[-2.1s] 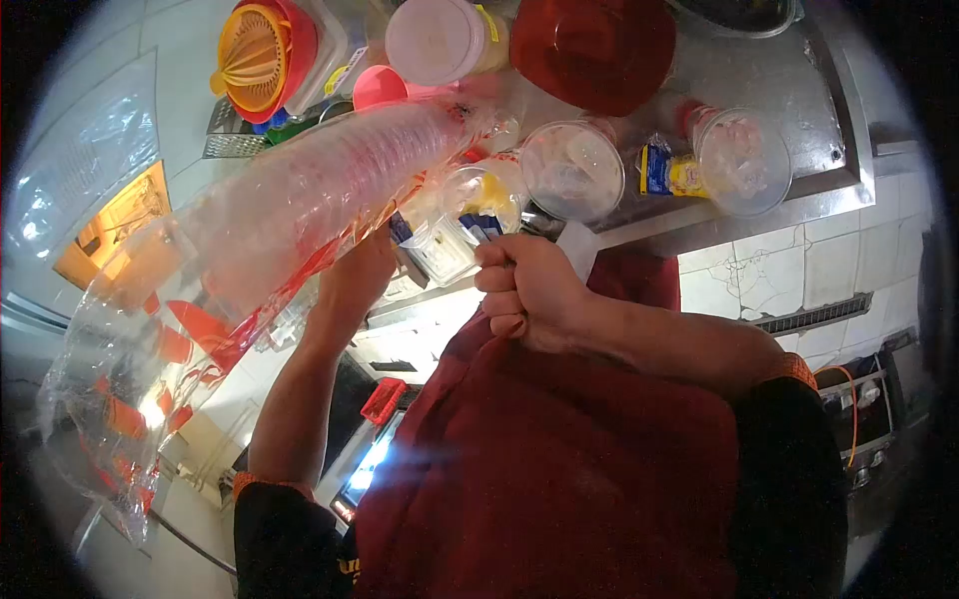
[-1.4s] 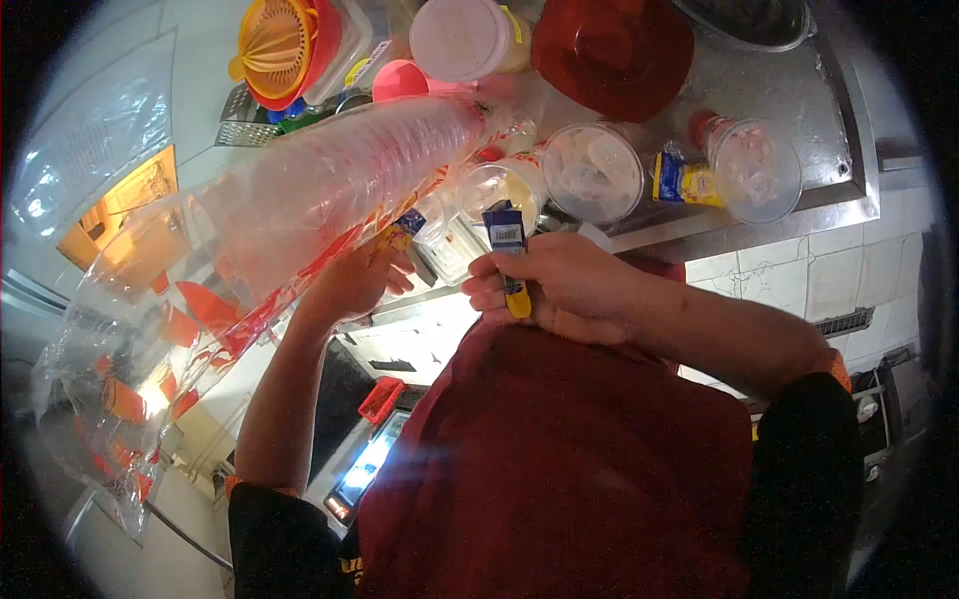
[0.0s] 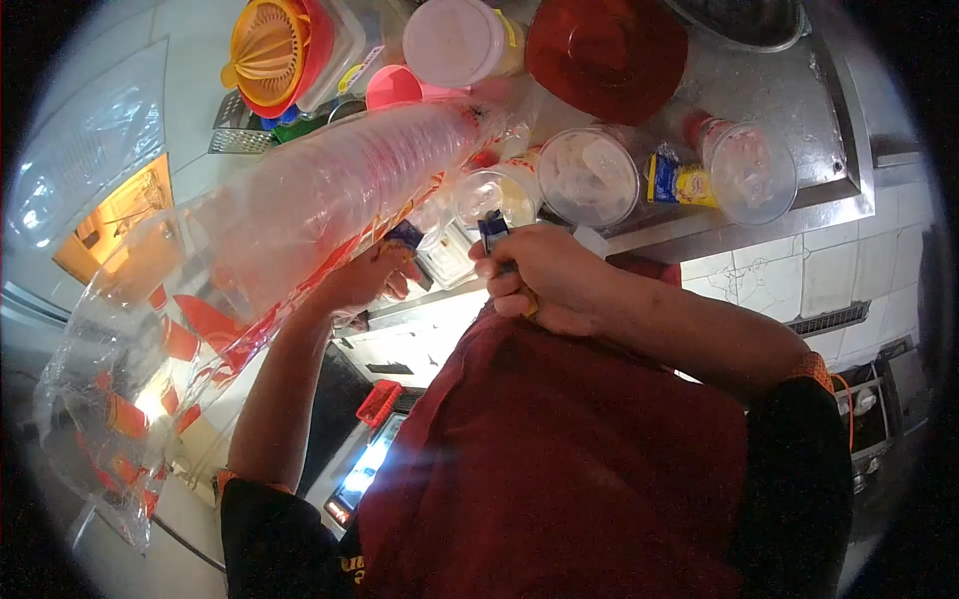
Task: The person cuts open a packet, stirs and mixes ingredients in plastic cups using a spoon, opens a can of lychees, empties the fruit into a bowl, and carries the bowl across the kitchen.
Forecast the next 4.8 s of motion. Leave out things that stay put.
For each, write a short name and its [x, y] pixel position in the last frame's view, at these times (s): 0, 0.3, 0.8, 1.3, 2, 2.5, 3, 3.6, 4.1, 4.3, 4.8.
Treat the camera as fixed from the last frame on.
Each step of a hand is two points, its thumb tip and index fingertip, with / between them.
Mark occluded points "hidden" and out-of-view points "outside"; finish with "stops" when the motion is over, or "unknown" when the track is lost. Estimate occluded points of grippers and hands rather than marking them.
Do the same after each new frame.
blue and yellow sachet: [403, 237] [403, 236] [407, 234] [399, 235] [387, 236] [385, 305] [906, 342] hidden hidden hidden hidden
blue and yellow sachet: [494, 234] [497, 218] [493, 218] [491, 222] [471, 236] [474, 238] [910, 337] hidden hidden hidden hidden
yellow and blue condensed milk sachet: [682, 181] [682, 181] [682, 181] [682, 181] [682, 181] [682, 181] [682, 181] [682, 181] [686, 181] [711, 184] [620, 328]
left hand: [404, 247]/[410, 256] [402, 257]/[400, 267] [399, 222]/[398, 252] [402, 222]/[397, 237] [397, 243]/[412, 249] [400, 304]/[407, 295] [884, 382]/[912, 309] [846, 299]/[839, 299] [685, 196]/[643, 159] [694, 216]/[684, 175] [602, 377]/[590, 344]
right hand: [488, 242]/[472, 256] [495, 245]/[489, 252] [490, 239]/[488, 252] [489, 232]/[497, 256] [468, 249]/[489, 262] [479, 263]/[482, 272] [882, 371]/[908, 333] unknown

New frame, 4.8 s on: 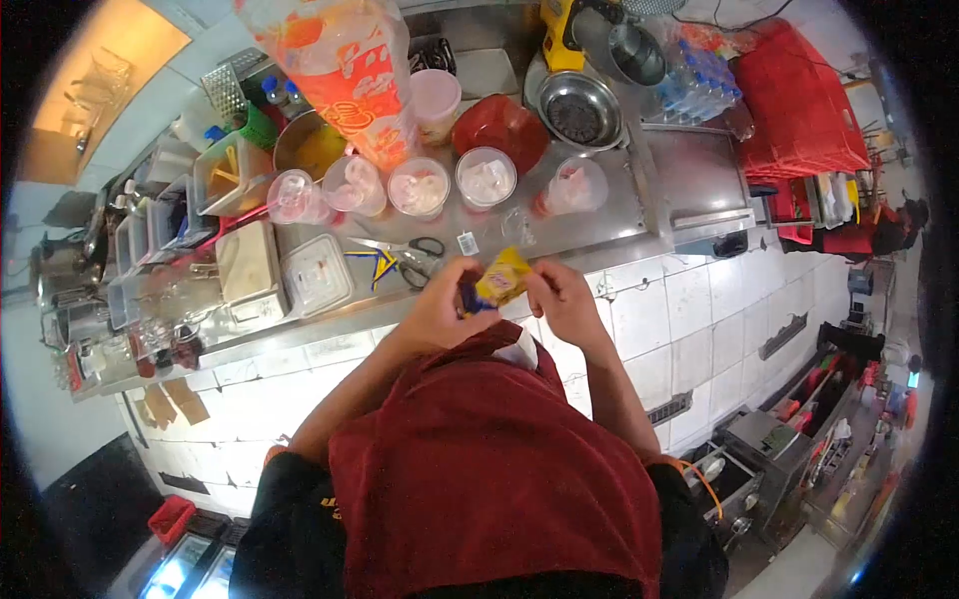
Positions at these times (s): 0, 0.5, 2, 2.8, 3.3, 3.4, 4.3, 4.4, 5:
yellow and blue condensed milk sachet: [498, 280] [413, 399] [364, 349] [357, 294] [368, 289] [371, 292] [316, 263] [315, 254] [306, 221]
black-handled scissors: [409, 256] [409, 256] [444, 261] [412, 289] [411, 292] [411, 293] [341, 242] [341, 242] hidden
left hand: [491, 307]/[482, 272] [402, 391]/[397, 380] [344, 336]/[358, 329] [342, 289]/[355, 282] [360, 290]/[370, 292] [363, 292]/[372, 291] [292, 261]/[303, 250] [287, 253]/[292, 242] [273, 241]/[284, 225]
right hand: [529, 276]/[523, 280] [422, 391]/[428, 383] [453, 285]/[477, 269] [419, 339]/[433, 295] [412, 328]/[441, 296] [412, 330]/[440, 300] [294, 268]/[297, 264] [291, 258]/[299, 263] [275, 230]/[286, 226]

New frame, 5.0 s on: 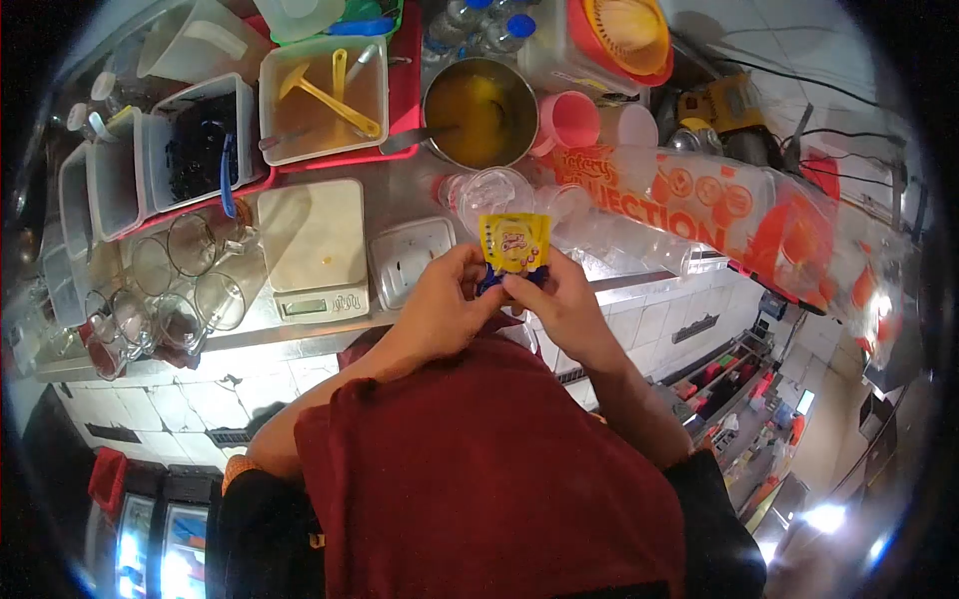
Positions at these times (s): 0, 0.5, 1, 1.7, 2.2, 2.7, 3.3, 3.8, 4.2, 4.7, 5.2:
yellow and blue condensed milk sachet: [514, 249] [503, 251] [505, 240] [505, 225] [501, 223] [509, 232] [501, 228] [504, 223] [505, 223] [514, 215] [510, 216]
left hand: [508, 290]/[505, 259] [503, 289]/[498, 291] [500, 264]/[492, 273] [487, 253]/[482, 233] [508, 275]/[509, 247] [517, 271]/[506, 272] [515, 256]/[515, 294] [521, 268]/[514, 299] [538, 290]/[525, 302] [550, 304]/[538, 301] [551, 301]/[542, 294]
right hand: [511, 274]/[508, 261] [511, 285]/[500, 286] [514, 252]/[505, 277] [495, 245]/[493, 274] [516, 236]/[488, 239] [516, 238]/[491, 245] [503, 235]/[471, 237] [500, 237]/[474, 246] [508, 232]/[491, 247] [515, 228]/[506, 234] [520, 228]/[509, 233]

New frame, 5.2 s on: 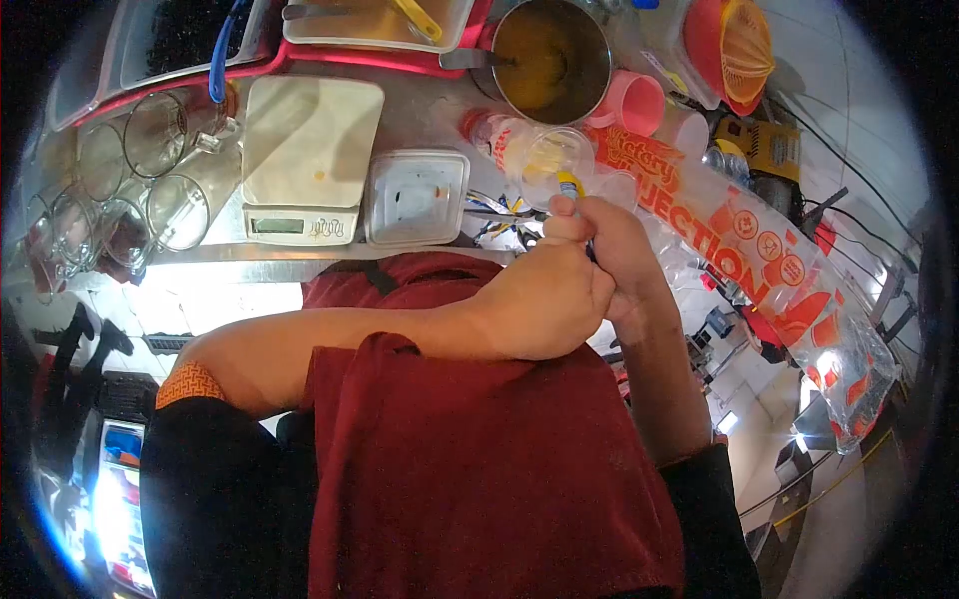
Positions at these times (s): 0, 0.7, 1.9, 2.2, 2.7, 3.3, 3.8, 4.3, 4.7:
yellow and blue condensed milk sachet: [569, 189] [581, 181] [552, 177] [611, 265] [701, 449] hidden hidden hidden hidden
left hand: [592, 298]/[579, 284] [532, 281]/[492, 306] [352, 331]/[337, 368] [514, 343]/[462, 365] [550, 310]/[532, 311] [566, 332]/[555, 327] [427, 364]/[421, 348] outside [256, 565]/[232, 536]
right hand: [573, 204]/[558, 205] [570, 207]/[573, 219] [549, 205]/[565, 172] [595, 277]/[631, 256] [704, 439]/[712, 432] [621, 261]/[615, 256] [552, 285]/[551, 280] [516, 335]/[507, 296] [390, 335]/[390, 270]

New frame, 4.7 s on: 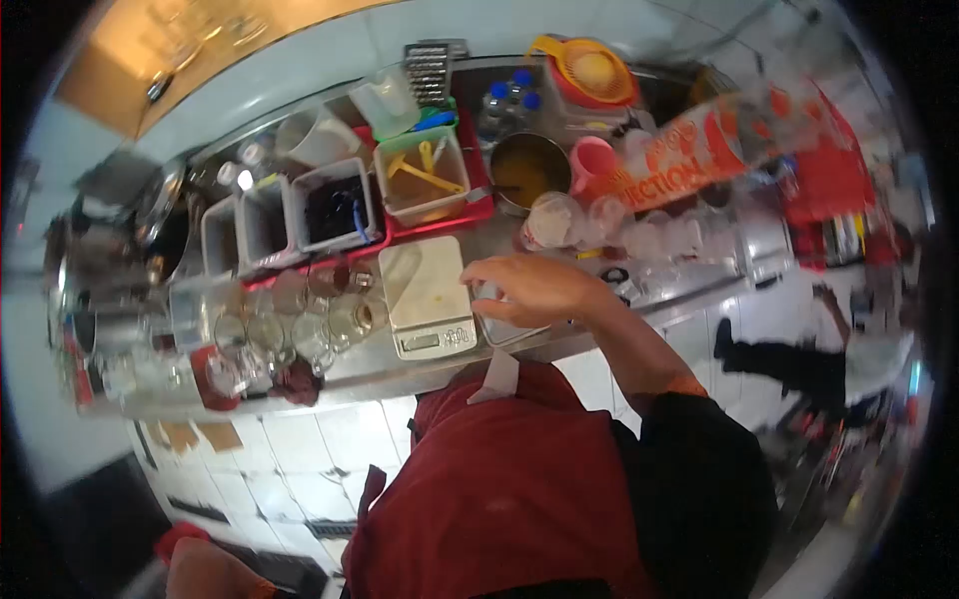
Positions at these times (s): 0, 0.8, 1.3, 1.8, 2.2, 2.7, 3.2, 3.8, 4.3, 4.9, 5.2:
plastic tub of lychees: hidden hidden [634, 159] [698, 210] [757, 271] [545, 316] [522, 314] [601, 302] [498, 321] [419, 328] [424, 300]
round pale pink lid: hidden hidden [636, 153] [713, 205] [782, 270] [549, 315] [520, 310] [527, 295] stops
yellow plastic ladle: [421, 175] [421, 175] [421, 175] [421, 175] [421, 175] [421, 175] [421, 175] [421, 175] [421, 175] [407, 181] [400, 176]
left hand: [376, 471]/[366, 423] [661, 396]/[666, 317] [879, 380]/[858, 267] [714, 499]/[692, 410] [644, 354]/[647, 328] [571, 352]/[576, 283] [558, 338]/[533, 283] [499, 298]/[511, 311] [502, 331]/[478, 280] [410, 337]/[387, 282] [424, 329]/[388, 267]
right hand: [481, 307]/[476, 285] [754, 257]/[753, 243] [668, 184]/[661, 136] [694, 152]/[702, 128] [769, 291]/[793, 248] [564, 347]/[577, 276] [527, 338]/[533, 285] [602, 333]/[628, 269] [521, 357]/[521, 262] [426, 177]/[432, 175] [421, 151]/[420, 152]

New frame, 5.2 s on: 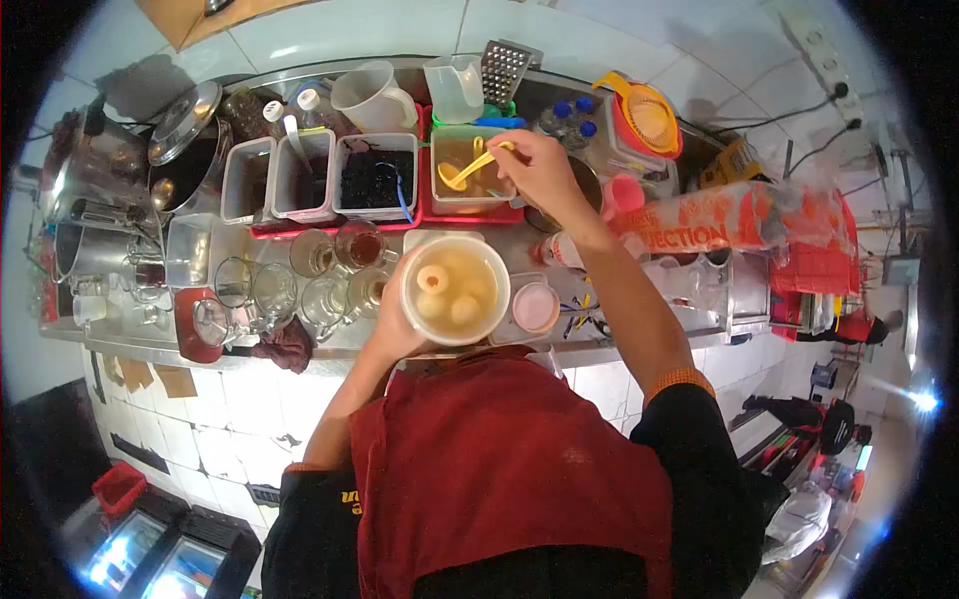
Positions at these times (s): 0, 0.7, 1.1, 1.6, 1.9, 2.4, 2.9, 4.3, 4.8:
plastic tub of lychees: [454, 291] [503, 321] [564, 337] [625, 364] [635, 360] [601, 331] [588, 311] [543, 306] [557, 302]
yellow plastic ladle: [470, 168] [654, 218] [615, 374] [679, 382] [679, 374] [668, 336] [648, 297] [630, 240] [620, 286]
left hand: [462, 320]/[439, 252] [516, 374]/[509, 298] [565, 383]/[562, 306] [624, 396]/[638, 343] [636, 393]/[643, 339] [602, 360]/[597, 304] [589, 336]/[580, 277] [552, 332]/[540, 282] [563, 329]/[551, 273]
right hand: [495, 150]/[492, 150] [686, 282]/[711, 262] [613, 410]/[632, 406] [688, 393]/[693, 384] [683, 405]/[691, 400] [688, 331]/[685, 326] [668, 295]/[665, 291] [639, 282]/[644, 270] [634, 318]/[640, 306]

